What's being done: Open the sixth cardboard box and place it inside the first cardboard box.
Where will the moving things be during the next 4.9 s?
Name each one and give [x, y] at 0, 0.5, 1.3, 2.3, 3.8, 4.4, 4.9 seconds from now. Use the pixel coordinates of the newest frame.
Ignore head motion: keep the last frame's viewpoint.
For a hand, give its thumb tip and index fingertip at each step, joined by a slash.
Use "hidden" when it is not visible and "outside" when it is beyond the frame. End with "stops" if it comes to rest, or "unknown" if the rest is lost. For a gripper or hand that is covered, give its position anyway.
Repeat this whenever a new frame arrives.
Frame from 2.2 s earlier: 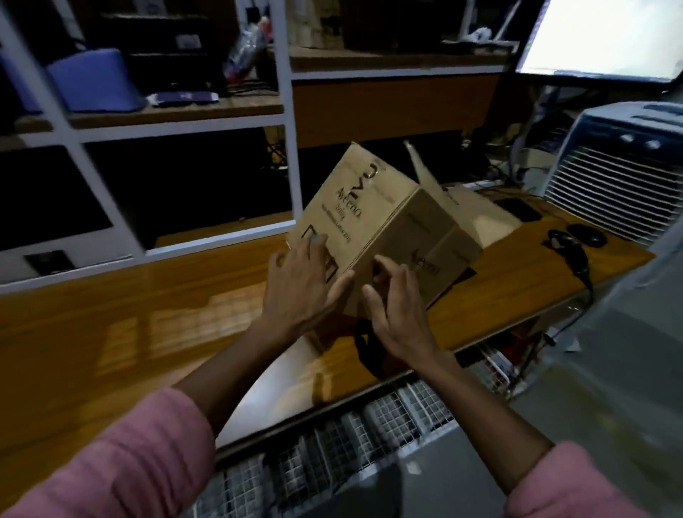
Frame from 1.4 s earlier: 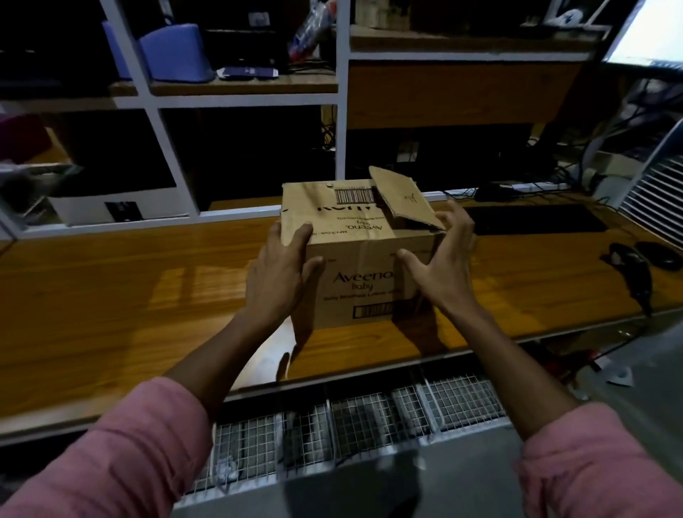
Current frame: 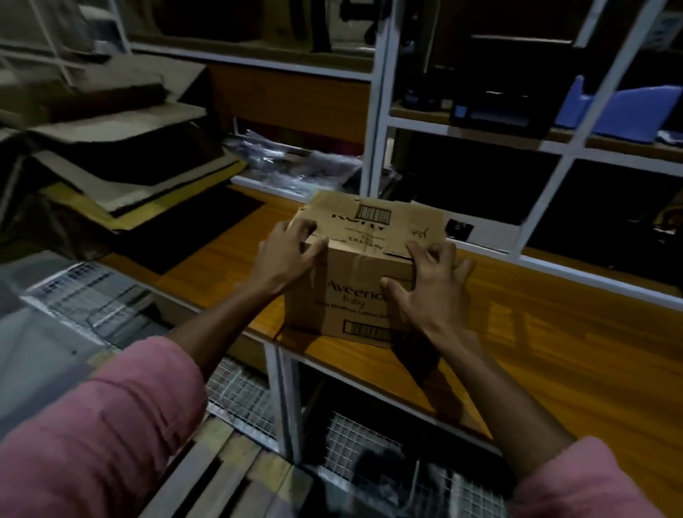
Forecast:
small brown Aveeno cardboard box: [363, 269] [288, 236] [270, 206] [278, 214] [283, 200] [280, 197] [284, 206]
left hand: [325, 237]/[315, 222] [244, 207]/[241, 201] [270, 197]/[276, 189] [269, 195]/[275, 196] [260, 226]/[282, 205] [288, 194]/[300, 199] [239, 191]/[243, 190]
right hand: [384, 278]/[413, 241] [301, 238]/[325, 221] [260, 233]/[276, 211] [340, 221]/[341, 231] [282, 229]/[284, 216] [286, 237]/[287, 229] [276, 233]/[276, 222]

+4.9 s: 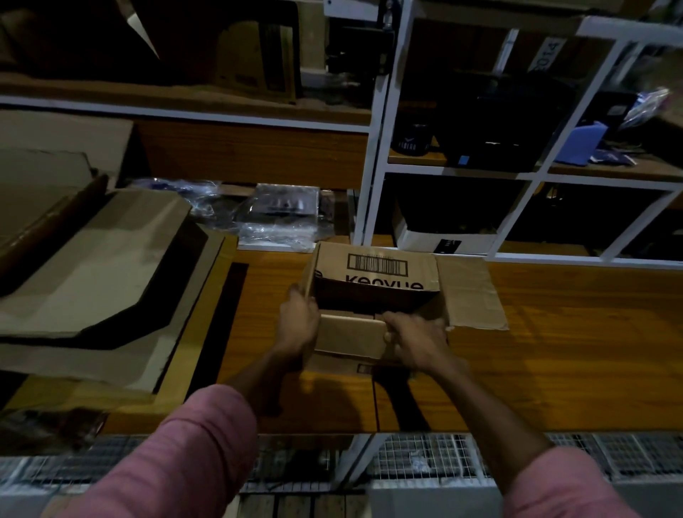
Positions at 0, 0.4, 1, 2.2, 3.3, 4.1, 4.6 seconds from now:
small brown Aveeno cardboard box: [376, 308] [371, 312] [363, 324] [365, 298] [364, 304] [375, 300] [379, 244]
left hand: [310, 299]/[306, 294] [311, 315]/[308, 308] [317, 301]/[307, 279] [326, 280]/[327, 270] [326, 375]/[307, 311] [341, 336]/[334, 270] [340, 299]/[330, 221]
right hand: [388, 343]/[377, 328] [377, 336]/[371, 333] [350, 314]/[354, 283] [371, 261]/[368, 257] [402, 361]/[414, 336] [398, 352]/[419, 288] [406, 311]/[433, 232]

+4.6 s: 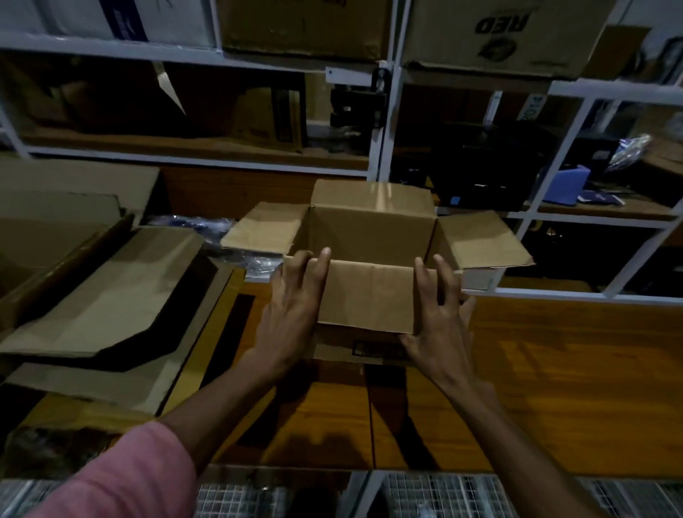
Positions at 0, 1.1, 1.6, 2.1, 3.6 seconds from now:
small brown Aveeno cardboard box: [370, 272] outside outside outside outside
left hand: [334, 324]/[325, 251] outside unknown
right hand: [397, 336]/[419, 262] [25, 205]/outside unknown

